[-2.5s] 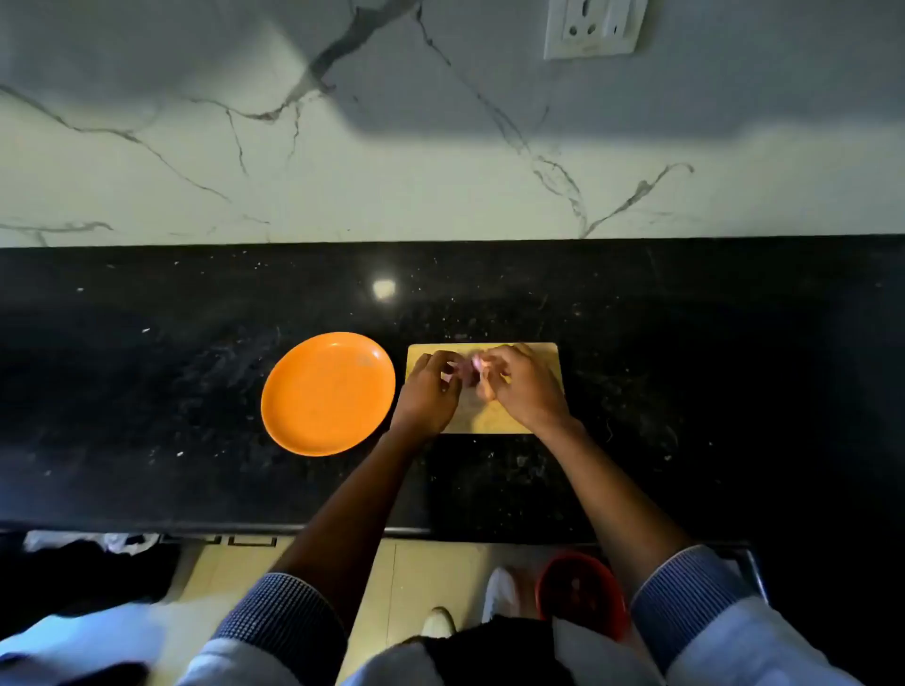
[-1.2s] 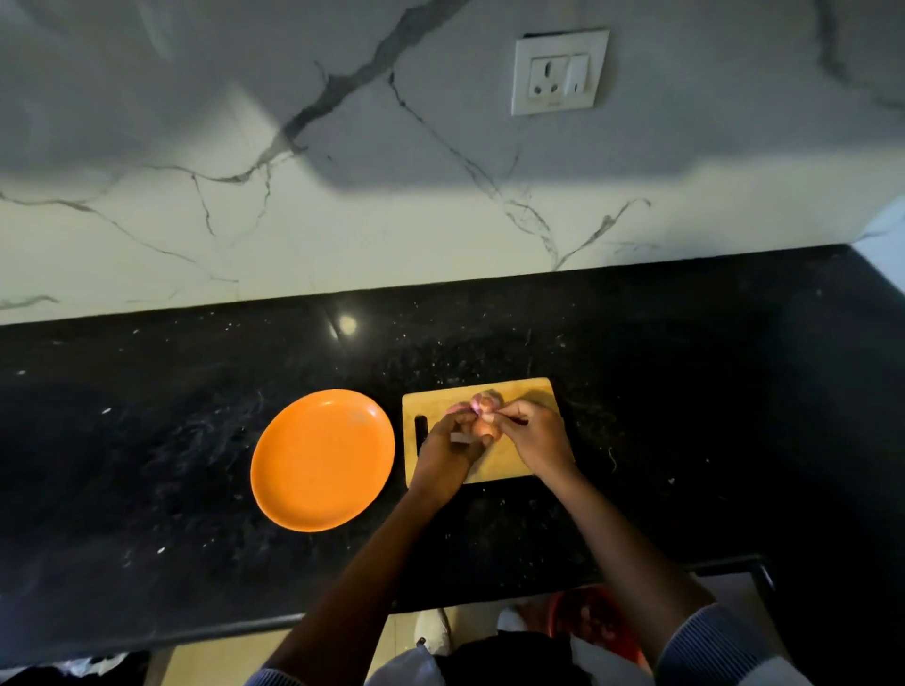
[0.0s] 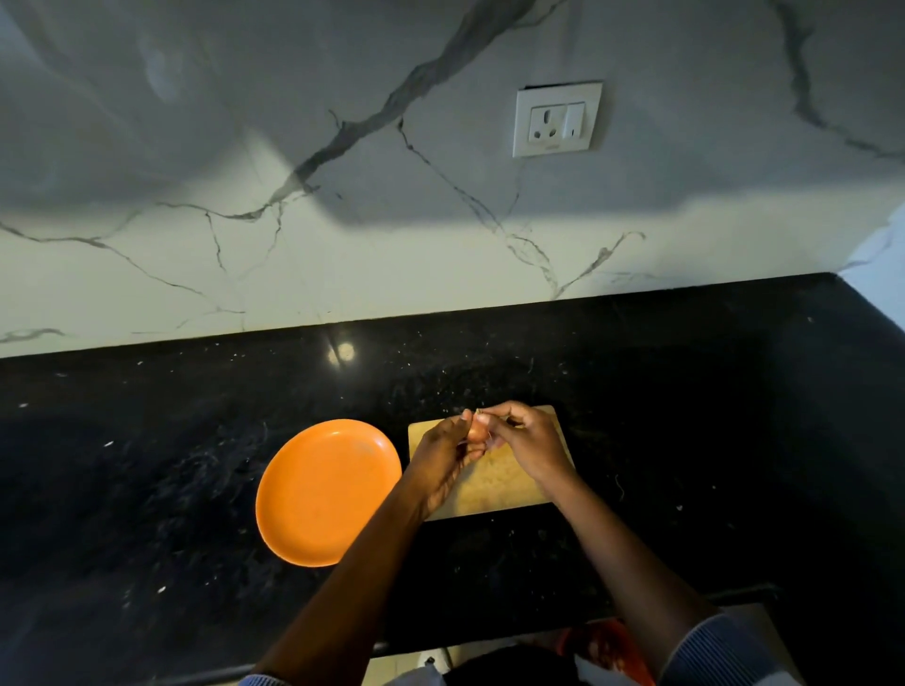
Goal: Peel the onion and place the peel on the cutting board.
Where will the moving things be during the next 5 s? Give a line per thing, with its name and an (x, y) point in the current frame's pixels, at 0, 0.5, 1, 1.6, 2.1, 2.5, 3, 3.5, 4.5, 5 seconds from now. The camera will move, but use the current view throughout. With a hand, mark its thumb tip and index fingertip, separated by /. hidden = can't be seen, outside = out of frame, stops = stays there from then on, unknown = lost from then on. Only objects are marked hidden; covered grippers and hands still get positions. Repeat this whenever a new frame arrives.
small orange-brown onion: (478, 430) (479, 432) (482, 424) (473, 436) (474, 447) (468, 438) (475, 425) (483, 415) (482, 420) (492, 413)
large piece of onion peel: hidden hidden hidden (492, 421) (523, 448) (518, 457) stops
left hand: (469, 414)/(488, 430) (467, 418)/(481, 429) (475, 419)/(492, 425) (470, 416)/(485, 422) (466, 440)/(482, 438) (462, 426)/(479, 427) (471, 419)/(490, 426) (477, 409)/(496, 411) (473, 401)/(494, 419) (481, 409)/(486, 405)
right hand: (483, 418)/(481, 417) (489, 415)/(485, 417) (493, 406)/(487, 408) (500, 412)/(498, 410) (530, 436)/(527, 438) (519, 432)/(517, 419) (481, 427)/(482, 415) (488, 404)/(490, 402) (487, 412)/(489, 410) (498, 394)/(500, 399)

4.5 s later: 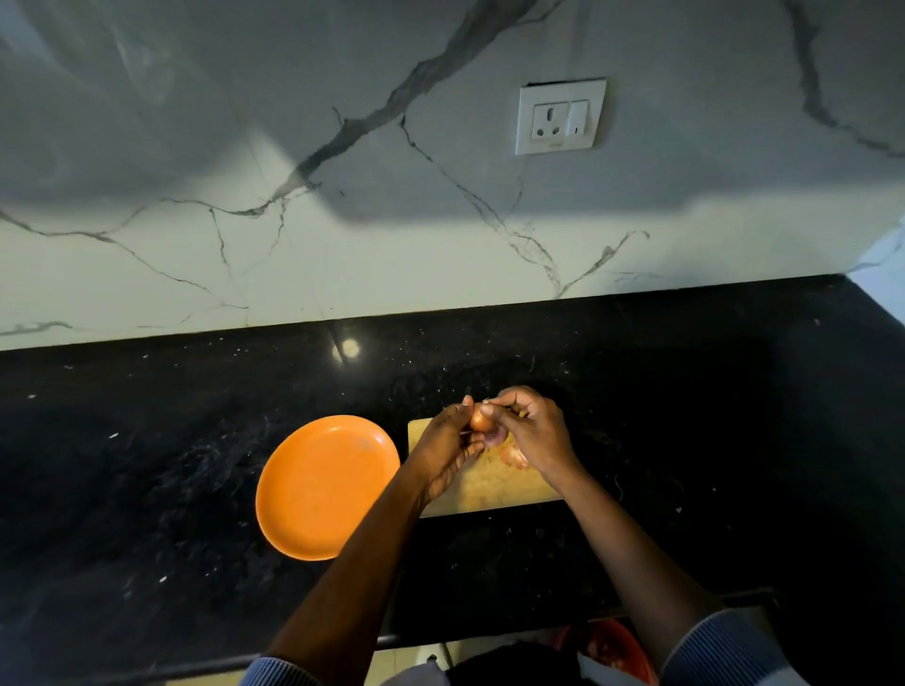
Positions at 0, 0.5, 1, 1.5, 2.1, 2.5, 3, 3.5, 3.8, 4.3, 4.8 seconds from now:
small orange-brown onion: (481, 419) (490, 411) (480, 410) (470, 403) (469, 410) (460, 412) (460, 418) (436, 414) (453, 423) (475, 415) (472, 411)
left hand: (472, 399)/(492, 417) (479, 407)/(484, 403) (478, 421)/(479, 405) (468, 408)/(466, 396) (467, 408)/(476, 410) (461, 404)/(478, 417) (458, 407)/(468, 423) (436, 401)/(451, 416) (454, 411)/(465, 428) (471, 406)/(477, 418) (466, 399)/(471, 419)
right hand: (485, 410)/(488, 408) (496, 392)/(499, 398) (491, 404)/(485, 398) (486, 412)/(478, 393) (488, 437)/(488, 429) (488, 447)/(486, 441) (487, 436)/(487, 409) (486, 449)/(483, 441) (491, 455)/(487, 426) (474, 431)/(481, 403) (474, 434)/(477, 394)

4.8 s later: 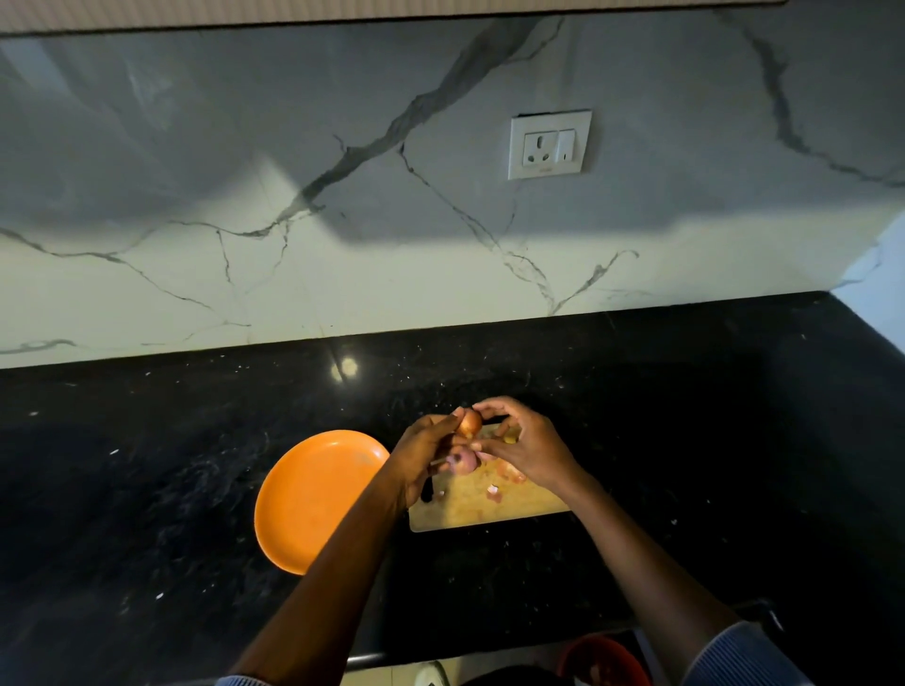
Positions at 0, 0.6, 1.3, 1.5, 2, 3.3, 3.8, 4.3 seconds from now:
small orange-brown onion: (468, 423) (468, 424) (475, 418) (474, 418) (483, 417) (498, 445) (503, 436) (498, 435)
left hand: (463, 412)/(468, 431) (460, 406)/(482, 422) (468, 406)/(487, 412) (470, 406)/(482, 406) (485, 433)/(483, 412) (481, 453)/(490, 451) (488, 443)/(496, 448) (482, 448)/(494, 452)
right hand: (470, 446)/(473, 407) (480, 424)/(479, 417) (483, 414)/(488, 411) (487, 408)/(491, 418) (495, 402)/(499, 433) (513, 430)/(520, 461) (516, 428)/(519, 456) (500, 432)/(495, 430)

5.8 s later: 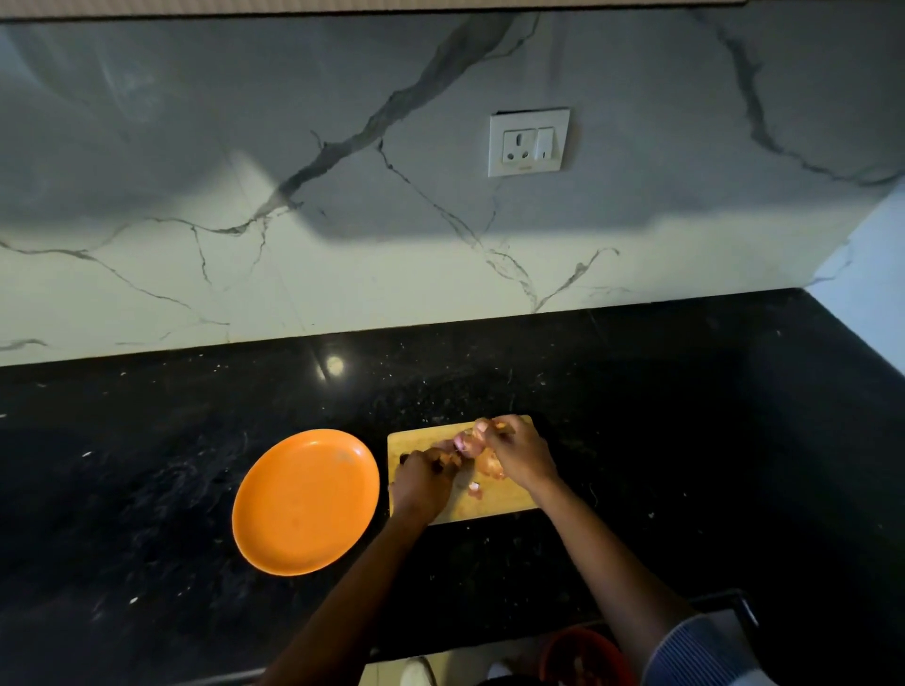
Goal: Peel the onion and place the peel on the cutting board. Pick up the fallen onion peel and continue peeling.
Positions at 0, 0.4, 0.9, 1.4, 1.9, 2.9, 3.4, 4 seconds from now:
small orange-brown onion: (488, 431) (488, 444) (482, 446) (467, 441) hidden hidden hidden hidden
left hand: (457, 457)/(455, 463) (446, 466)/(446, 470) (458, 463)/(458, 466) (451, 425)/(463, 427) (429, 504)/(435, 512) (460, 475)/(459, 478) (458, 496)/(464, 498) (471, 522)/(477, 524)
right hand: (480, 422)/(491, 425) (475, 451)/(491, 439) (469, 455)/(487, 442) (469, 424)/(466, 430) (476, 588)/(496, 559) (475, 485)/(479, 469) (498, 484)/(502, 476) (517, 513)/(519, 504)

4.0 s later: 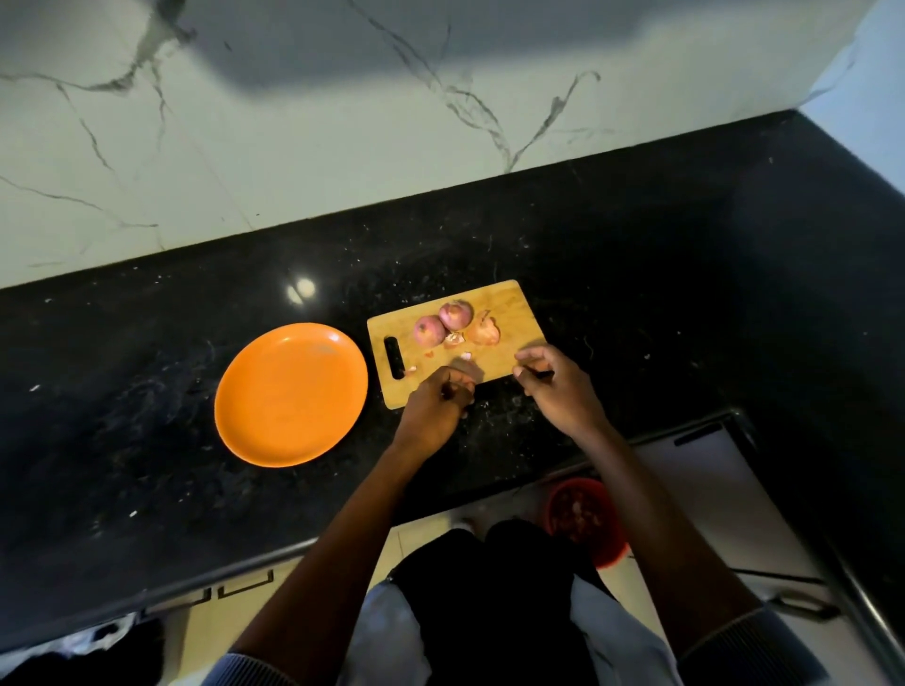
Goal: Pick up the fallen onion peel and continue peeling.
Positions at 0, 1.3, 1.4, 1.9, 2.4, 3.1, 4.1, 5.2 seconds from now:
small orange-brown onion: hidden (509, 578) (509, 578) (509, 578) (509, 578) (489, 558) outside (439, 164)
left hand: (469, 386)/(475, 386) (512, 472)/(500, 447) (520, 505)/(508, 480) (503, 554)/(498, 534) (490, 566)/(486, 555) (473, 535)/(471, 527) (483, 548)/(476, 520) (432, 252)/(450, 251)
right hand: (515, 370)/(516, 361) (542, 457)/(539, 421) (550, 486)/(545, 450) (526, 533)/(521, 509) (507, 554)/(504, 539) (481, 525)/(478, 518) (495, 559)/(486, 525) (434, 246)/(431, 242)

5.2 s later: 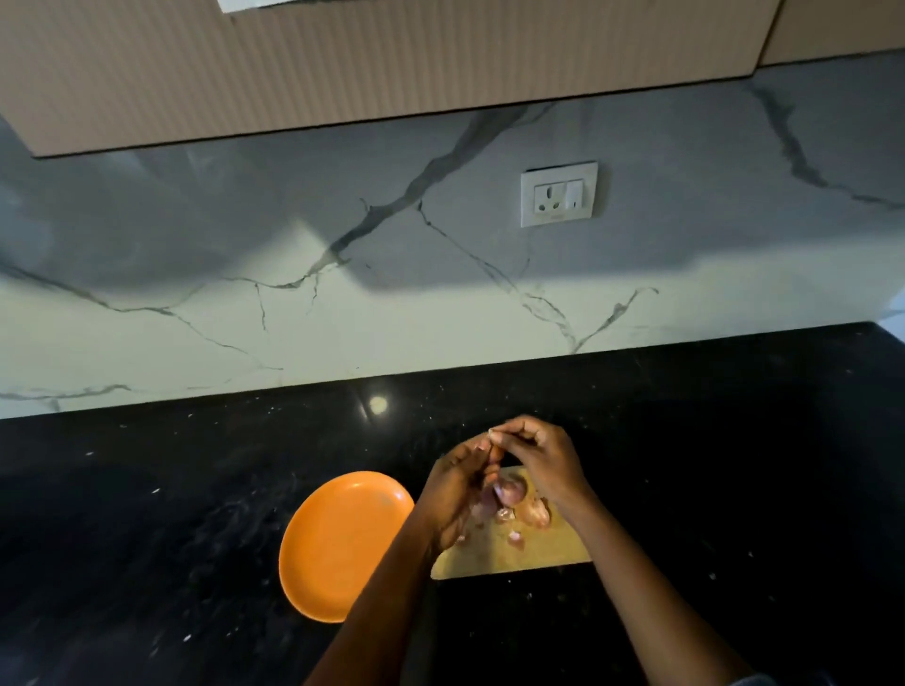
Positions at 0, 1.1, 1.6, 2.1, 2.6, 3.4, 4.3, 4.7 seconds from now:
small orange-brown onion: (492, 450) (457, 410) (453, 429) (463, 422) (469, 417) (465, 415) (453, 422) (451, 434)
left hand: (490, 447)/(506, 448) (471, 414)/(487, 423) (470, 419)/(485, 439) (473, 419)/(496, 437) (482, 426)/(498, 437) (469, 411)/(484, 427) (463, 409)/(485, 433) (465, 428)/(486, 453)
right hand: (494, 438)/(492, 436) (485, 419)/(484, 418) (485, 436)/(483, 428) (489, 421)/(487, 419) (493, 414)/(493, 417) (483, 417)/(485, 415) (486, 431)/(484, 422) (485, 443)/(485, 443)

